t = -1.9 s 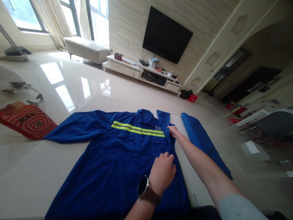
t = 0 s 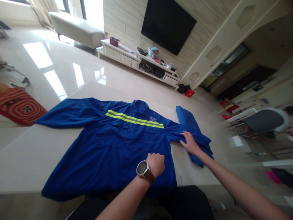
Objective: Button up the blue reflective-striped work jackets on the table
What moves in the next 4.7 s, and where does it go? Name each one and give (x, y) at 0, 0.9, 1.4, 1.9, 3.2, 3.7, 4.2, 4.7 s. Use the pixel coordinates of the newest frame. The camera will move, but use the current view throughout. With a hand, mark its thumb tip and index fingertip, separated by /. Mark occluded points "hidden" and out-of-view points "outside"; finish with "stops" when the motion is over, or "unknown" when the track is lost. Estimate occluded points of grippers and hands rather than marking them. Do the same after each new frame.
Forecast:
blue work jacket with yellow reflective stripe: (126, 147) (126, 141) (133, 133) (132, 138) (137, 133) (140, 132) (144, 131) (149, 130)
left hand: (163, 164)/(162, 162) (159, 150)/(162, 149) (160, 146)/(161, 145) (159, 150)/(161, 149) (161, 153)/(161, 152) (158, 151)/(160, 151) (154, 145)/(157, 146) (155, 140)/(153, 150)
right hand: (182, 141)/(180, 135) (122, 153)/(122, 141) (132, 130)/(131, 124) (153, 160)/(151, 148) (140, 135)/(142, 126) unknown

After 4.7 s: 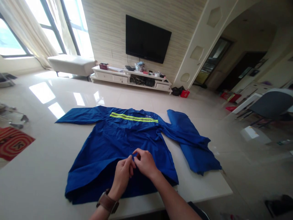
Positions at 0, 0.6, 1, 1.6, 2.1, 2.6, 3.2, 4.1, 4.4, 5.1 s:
left hand: (132, 155)/(134, 166) (133, 155)/(134, 156) (131, 156)/(130, 156) (134, 152)/(132, 155) (135, 151)/(134, 152) (139, 153)/(135, 154) (139, 155)/(135, 154) (137, 158)/(132, 156) (137, 158)/(131, 157) (140, 158)/(137, 158)
right hand: (136, 158)/(132, 156) (136, 155)/(133, 155) (133, 156)/(132, 156) (136, 152)/(134, 156) (138, 150)/(136, 153) (139, 150)/(137, 153) (138, 149)/(139, 152) (138, 151)/(140, 154) (139, 152)/(141, 154) (141, 149)/(142, 153)

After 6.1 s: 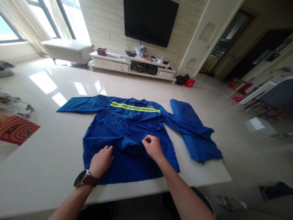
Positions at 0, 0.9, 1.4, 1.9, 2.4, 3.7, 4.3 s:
blue work jacket with yellow reflective stripe: (132, 132) (131, 134) (131, 136) (131, 139) (130, 137) stops
right hand: (143, 141)/(144, 144) (139, 147)/(139, 150) (130, 187)/(129, 184) (122, 183)/(123, 178) (123, 172)/(124, 165) (137, 150)/(133, 147) (135, 149)/(132, 147)

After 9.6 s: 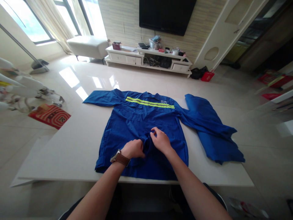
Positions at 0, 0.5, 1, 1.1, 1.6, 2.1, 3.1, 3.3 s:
blue work jacket with yellow reflective stripe: (146, 128) (146, 129) (146, 129) (146, 129) (147, 131) (149, 133) (149, 139) (145, 147)
right hand: (152, 133)/(151, 132) (155, 156)/(152, 149) (160, 161)/(154, 155) (163, 172)/(158, 170) (159, 179)/(158, 175) (142, 172)/(141, 168) (154, 188)/(144, 173) (152, 188)/(147, 182)

